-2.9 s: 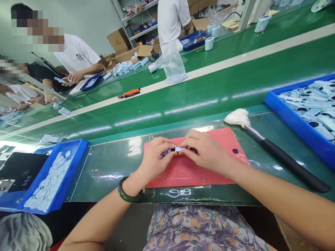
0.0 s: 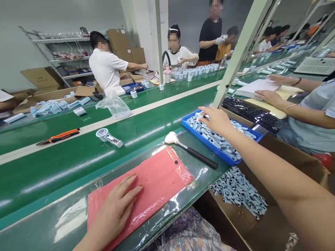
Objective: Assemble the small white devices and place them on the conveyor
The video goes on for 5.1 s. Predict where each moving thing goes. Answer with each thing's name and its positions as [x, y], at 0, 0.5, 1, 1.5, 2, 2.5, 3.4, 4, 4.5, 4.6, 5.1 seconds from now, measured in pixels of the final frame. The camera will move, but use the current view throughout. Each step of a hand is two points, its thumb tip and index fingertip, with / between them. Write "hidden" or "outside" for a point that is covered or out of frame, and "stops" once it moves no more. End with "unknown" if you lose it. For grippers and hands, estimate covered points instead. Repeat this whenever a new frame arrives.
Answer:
small white cover with black button: [203, 115] [179, 143] [144, 161] [129, 170] [132, 171] [131, 172] [120, 172] [130, 180] [130, 179] stops
small round black button: hidden [184, 143] [147, 160] [129, 169] [132, 170] [136, 193] [146, 196] [134, 175] [130, 174] [131, 174] [133, 173]
left hand: [131, 198]/[143, 189] [181, 152]/[177, 135] [139, 164]/[142, 151] [125, 173]/[129, 164] [131, 171]/[134, 166] [126, 171]/[133, 162] [116, 166]/[123, 162] [126, 175]/[136, 167] [128, 175]/[137, 168] [128, 175]/[137, 168] [130, 174]/[138, 170]
right hand: [201, 118]/[198, 109] [177, 147]/[171, 136] [153, 158]/[146, 154] [135, 166]/[135, 168] [137, 168]/[140, 170] [136, 165]/[138, 166] [147, 191]/[146, 195] [140, 171]/[138, 180] [136, 171]/[137, 175] [136, 170]/[138, 173] [136, 170]/[139, 173]

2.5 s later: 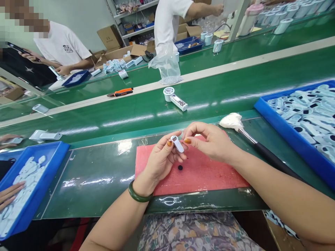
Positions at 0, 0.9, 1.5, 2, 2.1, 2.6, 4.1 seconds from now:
small white cover with black button: [177, 144] [165, 139] [176, 152] [177, 152] [178, 153] [179, 152] [180, 155]
small round black button: [180, 167] [181, 168] [181, 149] [178, 146] [178, 146] [180, 146] [181, 149]
left hand: [174, 141]/[180, 134] [163, 132]/[168, 130] [175, 147]/[184, 141] [176, 148]/[185, 142] [177, 147]/[185, 142] [178, 147]/[185, 144] [179, 151]/[182, 147]
right hand: [185, 139]/[186, 141] [184, 165]/[182, 168] [190, 148]/[185, 156] [185, 146]/[186, 151] [185, 144]/[187, 149] [185, 144]/[187, 149] [177, 150]/[176, 149]

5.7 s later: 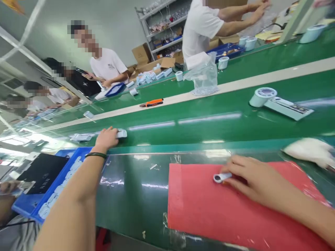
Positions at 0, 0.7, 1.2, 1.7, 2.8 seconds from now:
white handheld device body: [117, 134] [243, 221] [238, 215] [253, 232] [265, 246]
small white cover with black button: [222, 178] [220, 181] [215, 181] [223, 194] [224, 199]
small round black button: [217, 178] [213, 180] [209, 180] hidden hidden
left hand: [124, 137]/[121, 135] [212, 191]/[211, 174] [214, 187]/[217, 185] [215, 204]/[223, 200] [222, 212]/[226, 200]
right hand: [225, 176]/[222, 179] [228, 185]/[221, 180] [218, 178]/[214, 174] [220, 198]/[210, 190] [228, 209]/[213, 194]

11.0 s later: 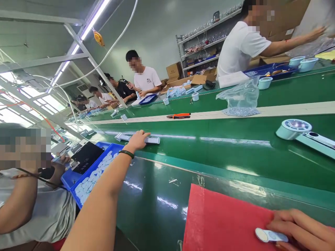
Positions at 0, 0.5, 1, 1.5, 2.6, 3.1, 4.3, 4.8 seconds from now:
white handheld device body: [149, 139] [187, 161] outside outside [277, 239] outside [223, 138] [223, 138]
white handheld device body: [123, 137] [123, 137] [123, 137] [123, 137] [123, 137] [123, 137] [123, 137] [137, 138]
small white cover with black button: hidden [273, 230] [269, 225] [261, 222] [264, 221] outside hidden hidden
left hand: [156, 137]/[154, 132] [175, 158]/[172, 152] [258, 235]/[255, 212] [260, 229]/[263, 226] [257, 223]/[264, 222] outside/[272, 249] [203, 163]/[218, 161] [144, 136]/[146, 133]

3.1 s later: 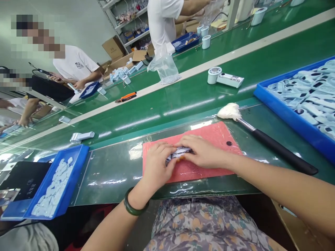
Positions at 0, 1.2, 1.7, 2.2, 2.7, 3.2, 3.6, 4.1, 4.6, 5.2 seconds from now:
white handheld device body: [177, 154] [154, 103] stops
white handheld device body: [82, 137] [82, 137] [87, 134] [122, 141] [176, 153] [166, 154] [168, 154] [172, 166] stops
small white cover with black button: hidden hidden hidden [189, 138] [197, 139] [172, 150] [172, 152] [173, 163] stops
left hand: [177, 156]/[177, 150] [146, 127]/[156, 121] [92, 128]/[95, 125] unknown
right hand: [181, 153]/[175, 150] [267, 79]/[289, 86] unknown

